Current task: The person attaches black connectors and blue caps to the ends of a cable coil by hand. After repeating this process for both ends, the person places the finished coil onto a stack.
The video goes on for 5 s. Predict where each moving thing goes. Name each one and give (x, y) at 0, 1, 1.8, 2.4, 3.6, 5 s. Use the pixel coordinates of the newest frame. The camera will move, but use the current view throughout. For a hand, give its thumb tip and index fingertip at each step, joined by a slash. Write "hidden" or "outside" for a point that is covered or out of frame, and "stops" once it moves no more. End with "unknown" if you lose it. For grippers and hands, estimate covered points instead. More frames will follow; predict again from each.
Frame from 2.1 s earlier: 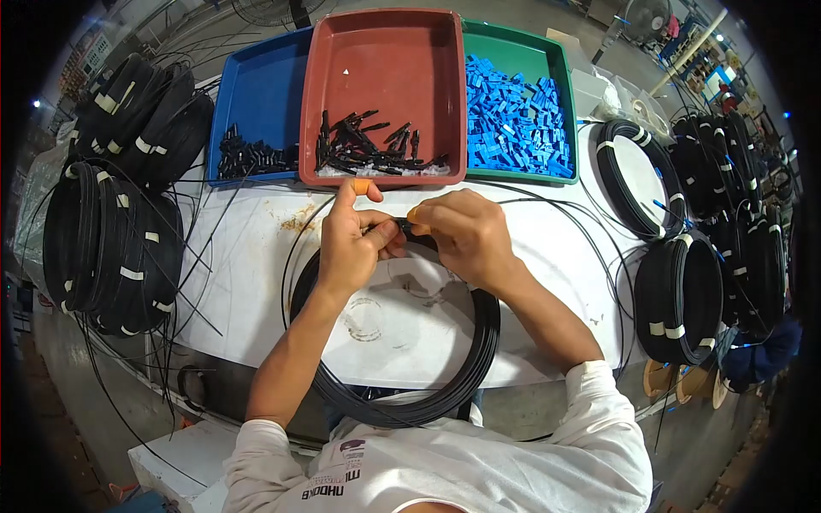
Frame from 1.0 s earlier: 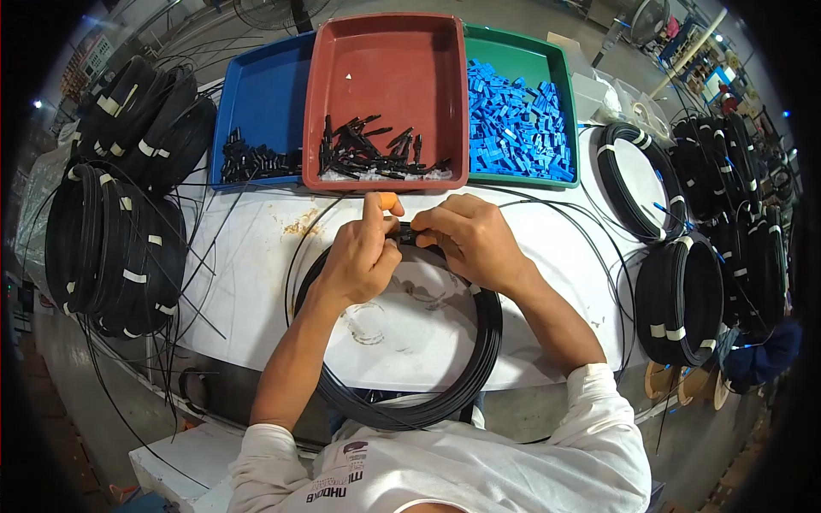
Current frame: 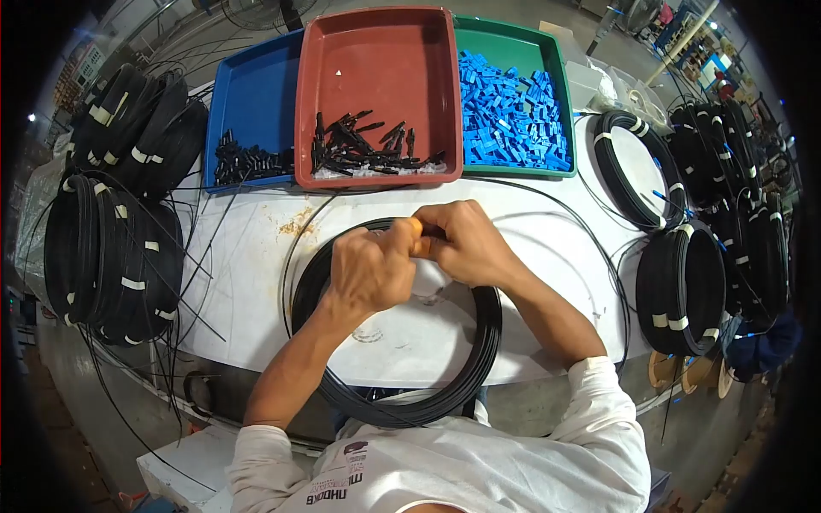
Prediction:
left hand: (403, 249)/(406, 233) (378, 242)/(382, 215) (395, 243)/(394, 226) (391, 243)/(392, 227) (384, 232)/(383, 212) (382, 235)/(382, 217)
right hand: (419, 243)/(413, 231) (410, 244)/(400, 234) (423, 260)/(416, 244) (421, 251)/(410, 236) (418, 238)/(399, 222) (418, 246)/(403, 225)

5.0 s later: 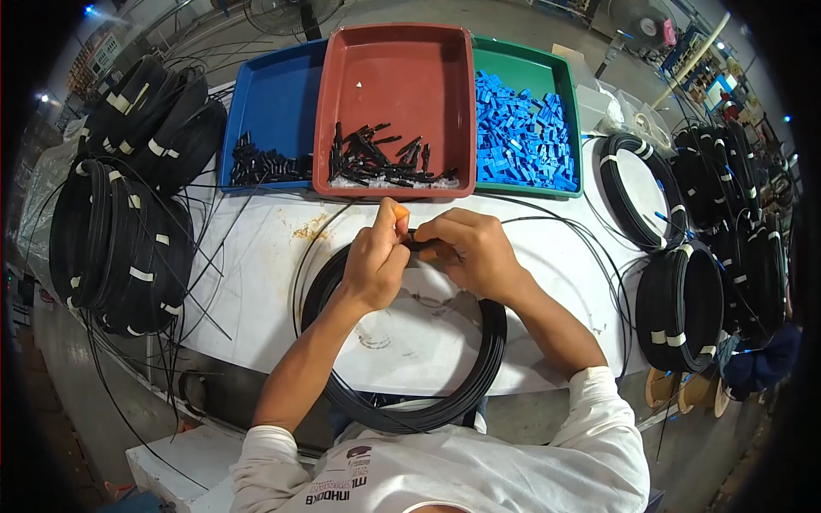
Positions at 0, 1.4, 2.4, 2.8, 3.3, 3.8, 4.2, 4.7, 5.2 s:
black cable coil: (404, 333) (398, 323) (410, 310) (411, 326) (407, 332) (404, 337) stops
black connector: (416, 244) (386, 277) (389, 268) (390, 271) (406, 233) stops
small translucent white cap: hidden hidden hidden hidden (384, 177) (384, 221) (391, 224) stops
left hand: (399, 244)/(399, 227) (328, 216)/(328, 209) (442, 186)/(450, 181) (429, 175)/(434, 171) (375, 172)/(375, 162) (367, 216)/(368, 209) (380, 227)/(378, 217) (385, 231)/(383, 220) (389, 236)/(390, 223)
right hand: (433, 256)/(420, 235) (426, 286)/(396, 269) (418, 282)/(402, 262) (421, 285)/(401, 261) (432, 251)/(412, 228) (438, 240)/(421, 220) (445, 246)/(422, 219) (446, 248)/(421, 222) (454, 252)/(423, 224)

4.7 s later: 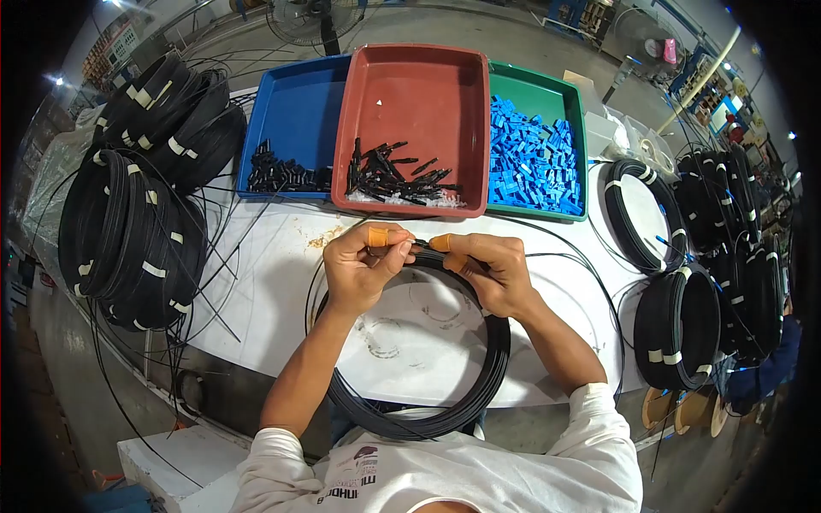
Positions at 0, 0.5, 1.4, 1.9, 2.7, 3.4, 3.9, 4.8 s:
black cable coil: (413, 344) (413, 343) (420, 345) (431, 343) (433, 323) (420, 340) (406, 348) (405, 348)
black connector: (422, 244) (424, 245) (423, 250) (428, 252) (413, 282) (402, 303) (406, 283) (405, 279)
small translucent white cap: (412, 241) (413, 244) (414, 249) hidden hidden hidden hidden (395, 278)
blue connector cap: hidden hidden hidden hidden hidden (532, 96) (365, 222) (381, 295)
left hand: (404, 246)/(403, 235) (407, 251)/(410, 239) (406, 250)/(403, 240) (404, 261)/(407, 247) (529, 127)/(536, 123) (536, 107)/(534, 100) (377, 236)/(362, 218) (385, 311)/(387, 294)
right hand: (460, 265)/(438, 240) (466, 269)/(441, 241) (467, 272)/(437, 246) (445, 262)/(434, 242) (425, 310)/(421, 302) (427, 310)/(413, 293) (427, 292)/(417, 277) (445, 292)/(416, 278)

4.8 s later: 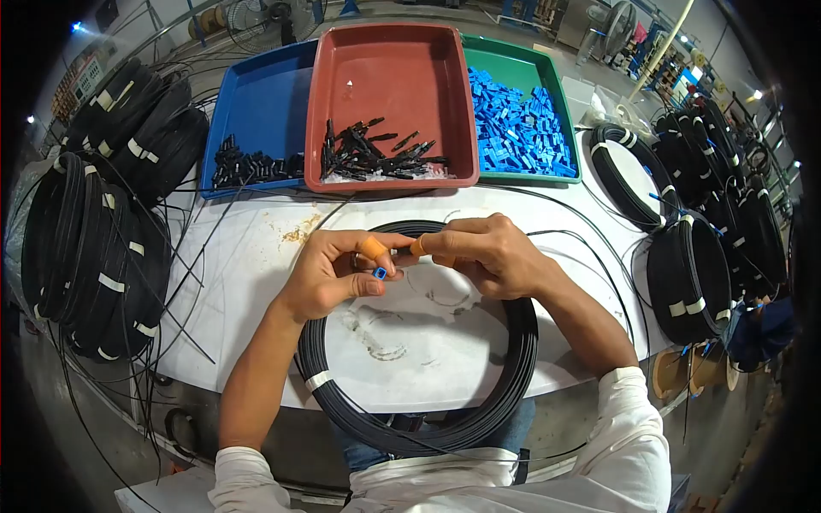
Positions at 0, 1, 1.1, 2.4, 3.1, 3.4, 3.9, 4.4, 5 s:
black connector: (405, 251) (433, 249) (429, 242) (418, 248) (421, 255) (425, 241) (421, 247) (421, 259) (413, 254)
small translucent white cap: (393, 251) (410, 250) (408, 244) (402, 247) (403, 242) (404, 240) (398, 247) hidden hidden
blue connector cap: (380, 273) (362, 218) (373, 228) (387, 248) (398, 256) (377, 236) (373, 236) (397, 261) (390, 256)
left hand: (387, 292)/(386, 271) (361, 231)/(368, 215) (375, 237)/(377, 217) (390, 255)/(383, 239) (397, 262)/(391, 249) (378, 238)/(372, 225) (362, 229)/(361, 218) (397, 270)/(390, 252) (396, 260)/(383, 241)
right hand: (455, 263)/(420, 245) (452, 260)/(448, 229) (453, 256)/(452, 226) (446, 261)/(444, 240) (439, 267)/(439, 247) (445, 253)/(446, 235) (438, 261)/(441, 239) (444, 268)/(443, 248) (430, 261)/(434, 251)

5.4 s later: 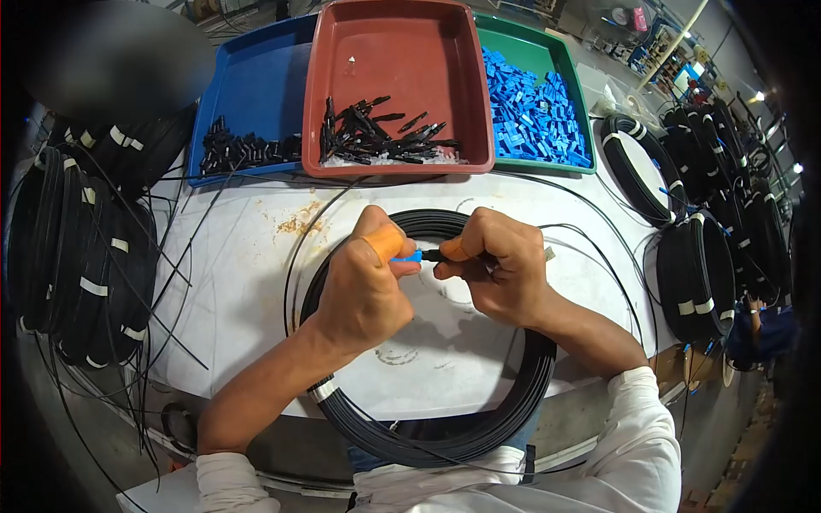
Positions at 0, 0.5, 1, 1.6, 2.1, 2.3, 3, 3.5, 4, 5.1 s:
black cable coil: (427, 339) (429, 339) (428, 339) (428, 339) (428, 339) (430, 344) (409, 430) (728, 458) (713, 420) (485, 368)
left hand: (410, 251)/(395, 247) (414, 245)/(409, 233) (310, 372)/(261, 334) (339, 422)/(288, 381) (352, 453)/(322, 428) (400, 477)/(354, 440) (400, 485)/(377, 454) (553, 442)/(534, 418) outside/(382, 495) (419, 384)/(367, 309)
right hand: (459, 257)/(462, 255) (449, 250)/(460, 248) (494, 224)/(493, 202) (568, 323)/(554, 278) (497, 482)/(484, 435) (475, 477)/(441, 442) outside unknown

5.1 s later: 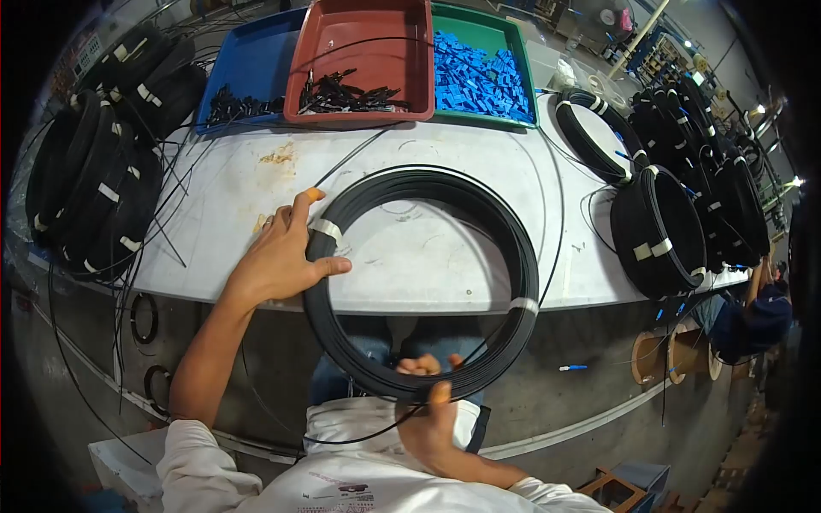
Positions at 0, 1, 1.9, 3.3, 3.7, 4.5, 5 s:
black cable coil: (422, 285) (392, 269) (392, 270) (373, 288) (380, 279) (396, 266) (396, 266)
left hand: (345, 264)/(311, 201) (257, 178)/(265, 158) (192, 191)/(205, 177) (425, 219)/(476, 205) (436, 211)/(482, 190) (340, 124)/(345, 94) (283, 96)/(278, 89)
right hand: (444, 384)/(450, 354) (450, 66)/(454, 58) (483, 78)/(488, 73) outside (458, 67)/(454, 65) (469, 120)/(443, 76) (394, 131)/(373, 127)

